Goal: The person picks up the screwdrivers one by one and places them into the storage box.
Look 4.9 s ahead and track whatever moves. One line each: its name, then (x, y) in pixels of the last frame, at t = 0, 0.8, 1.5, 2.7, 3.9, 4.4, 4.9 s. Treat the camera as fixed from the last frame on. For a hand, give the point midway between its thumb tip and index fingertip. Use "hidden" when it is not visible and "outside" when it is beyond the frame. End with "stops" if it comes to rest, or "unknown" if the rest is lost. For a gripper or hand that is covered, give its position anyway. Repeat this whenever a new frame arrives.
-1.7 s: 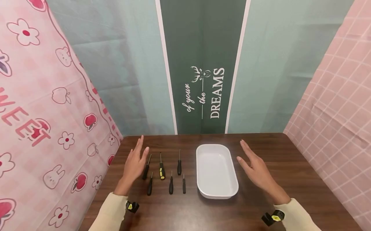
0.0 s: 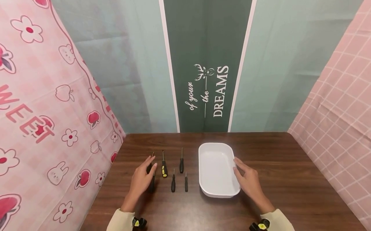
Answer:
left hand: (158, 162) (152, 169) (144, 171) (147, 171) stops

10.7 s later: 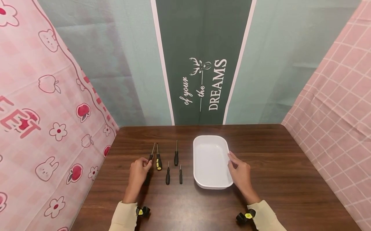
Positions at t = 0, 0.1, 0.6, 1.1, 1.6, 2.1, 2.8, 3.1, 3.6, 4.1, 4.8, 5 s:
black-handled long screwdriver: (151, 157) (151, 157) (153, 158) (155, 158) (157, 158) (159, 160) (162, 159) (164, 158) (166, 158) (169, 157) (175, 157) (177, 156)
left hand: (152, 164) (152, 164) (153, 166) (156, 166) (158, 167) (159, 168) (162, 167) (164, 166) (167, 166) (170, 166) (176, 164) (178, 164)

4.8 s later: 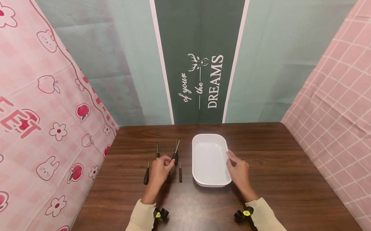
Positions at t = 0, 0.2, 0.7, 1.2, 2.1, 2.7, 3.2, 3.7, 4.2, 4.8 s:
black-handled long screwdriver: (174, 155) (176, 155) (179, 154) (183, 154) (187, 155) (188, 152) (191, 152) (193, 152) (194, 152) (196, 152)
left hand: (176, 163) (177, 163) (181, 162) (184, 162) (189, 162) (190, 159) (193, 159) (195, 159) (196, 159) (198, 159)

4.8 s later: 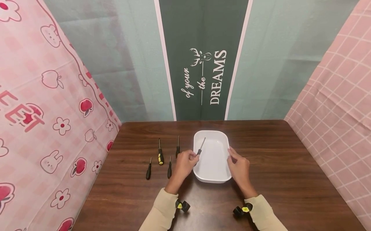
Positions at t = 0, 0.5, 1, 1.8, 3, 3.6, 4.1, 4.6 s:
black-handled long screwdriver: (199, 151) (202, 152) (204, 151) (206, 152) (206, 154) (206, 154) (207, 157) (208, 159)
left hand: (201, 159) (204, 159) (207, 158) (207, 159) (208, 160) (208, 161) stops

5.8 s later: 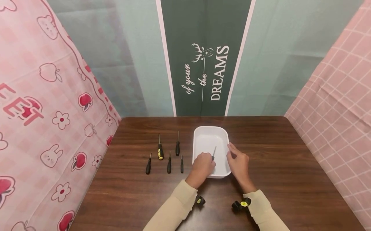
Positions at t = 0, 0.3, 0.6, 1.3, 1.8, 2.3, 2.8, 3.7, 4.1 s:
black-handled long screwdriver: (213, 158) (214, 159) (215, 158) (220, 161) stops
left hand: (216, 165) (218, 166) (219, 166) (224, 168) (226, 167) (225, 164) (222, 159) (209, 157) (201, 157)

